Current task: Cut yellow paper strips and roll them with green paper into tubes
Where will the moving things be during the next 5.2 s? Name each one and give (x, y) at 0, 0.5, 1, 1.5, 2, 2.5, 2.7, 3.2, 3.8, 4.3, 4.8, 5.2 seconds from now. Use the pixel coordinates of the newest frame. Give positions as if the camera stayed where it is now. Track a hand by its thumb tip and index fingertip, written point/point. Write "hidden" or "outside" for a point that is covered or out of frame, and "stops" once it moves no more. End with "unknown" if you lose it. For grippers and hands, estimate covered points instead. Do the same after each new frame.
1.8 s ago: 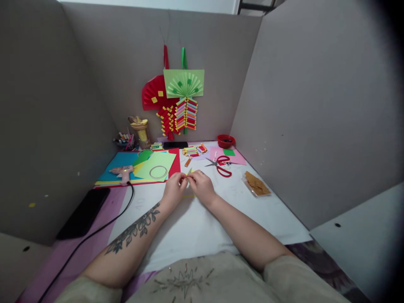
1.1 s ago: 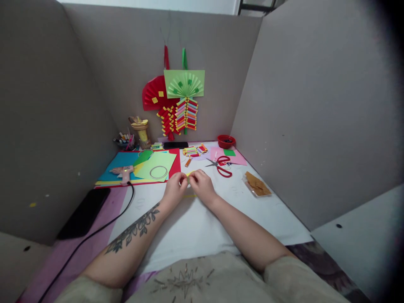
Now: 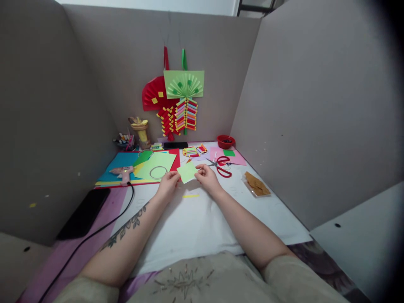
small light green paper square: (187, 173) (189, 172) (183, 168) (187, 168) (187, 169) (186, 168) (185, 169) (185, 168) (186, 168) (187, 173) (188, 181) (189, 182)
thin yellow paper strip: (186, 165) (193, 165) (190, 171) (192, 172) (192, 173) (191, 172) (191, 172) (190, 172) (191, 172) (189, 178) hidden hidden
left hand: (181, 175)/(180, 177) (189, 182)/(184, 186) (185, 178)/(183, 182) (186, 179)/(184, 184) (185, 180)/(184, 184) (186, 180)/(184, 184) (184, 179)/(182, 183) (185, 179)/(182, 183) (185, 179)/(183, 183) (181, 181)/(179, 184) (180, 186)/(181, 186) (181, 185)/(183, 187)
right hand: (196, 174)/(196, 169) (198, 171)/(200, 166) (189, 179)/(187, 181) (190, 180)/(188, 182) (191, 180)/(188, 183) (191, 181)/(189, 184) (195, 177)/(193, 180) (189, 180)/(187, 182) (190, 180)/(189, 182) (207, 168)/(206, 167) (196, 180)/(194, 174) (193, 189)/(195, 191)

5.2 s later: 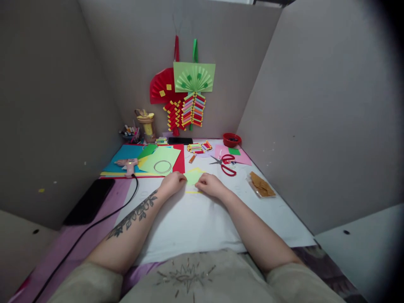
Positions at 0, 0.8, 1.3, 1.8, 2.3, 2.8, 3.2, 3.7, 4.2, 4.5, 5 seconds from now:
thin yellow paper strip: (193, 193) (193, 197) (194, 197) (193, 175) (194, 178) (193, 182) (191, 183) (191, 183) (192, 183) (194, 183) (196, 182)
left hand: (184, 181)/(187, 182) (188, 196)/(189, 196) (187, 194)/(187, 196) (187, 178)/(186, 180) (186, 179)/(188, 180) (186, 182)/(189, 183) stops
right hand: (197, 185)/(199, 187) (199, 196)/(199, 196) (202, 193)/(200, 195) (209, 172)/(209, 164) (199, 174)/(202, 173) (197, 179)/(196, 178) (197, 181)/(195, 180) (197, 181)/(195, 180) (197, 182)/(195, 180) (201, 180)/(198, 178) (204, 179)/(203, 176)

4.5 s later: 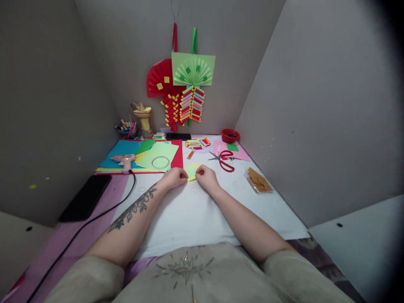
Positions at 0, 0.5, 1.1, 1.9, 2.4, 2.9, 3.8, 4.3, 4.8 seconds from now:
small light green paper square: (191, 173) (191, 173) (191, 173) (195, 173) (195, 172) (194, 172) (197, 178) stops
thin yellow paper strip: (192, 178) (194, 178) (194, 179) (194, 180) (194, 178) (194, 179) (196, 184) (197, 186) (200, 186)
left hand: (185, 180)/(187, 179) (184, 181)/(188, 179) (185, 181)/(189, 180) (185, 181)/(186, 178) (185, 180)/(186, 179) (185, 174)/(183, 167) (186, 179)/(188, 180) (186, 185)/(188, 186) (188, 189)/(190, 189)
right hand: (199, 175)/(196, 174) (202, 175)/(201, 172) (202, 175)/(199, 172) (206, 180)/(201, 182) (209, 170)/(204, 167) (204, 167)/(204, 168) (202, 166)/(201, 167) (196, 168)/(195, 168) (197, 169)/(197, 165)

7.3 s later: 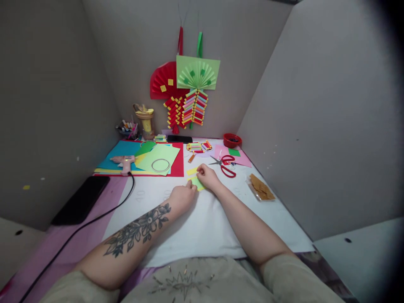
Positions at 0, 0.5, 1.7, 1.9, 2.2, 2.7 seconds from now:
right hand: (200, 174)/(199, 172) (198, 170)/(199, 167) (199, 172)/(202, 168) (200, 170)/(202, 167) (199, 170)/(202, 167) (191, 177)/(195, 178)

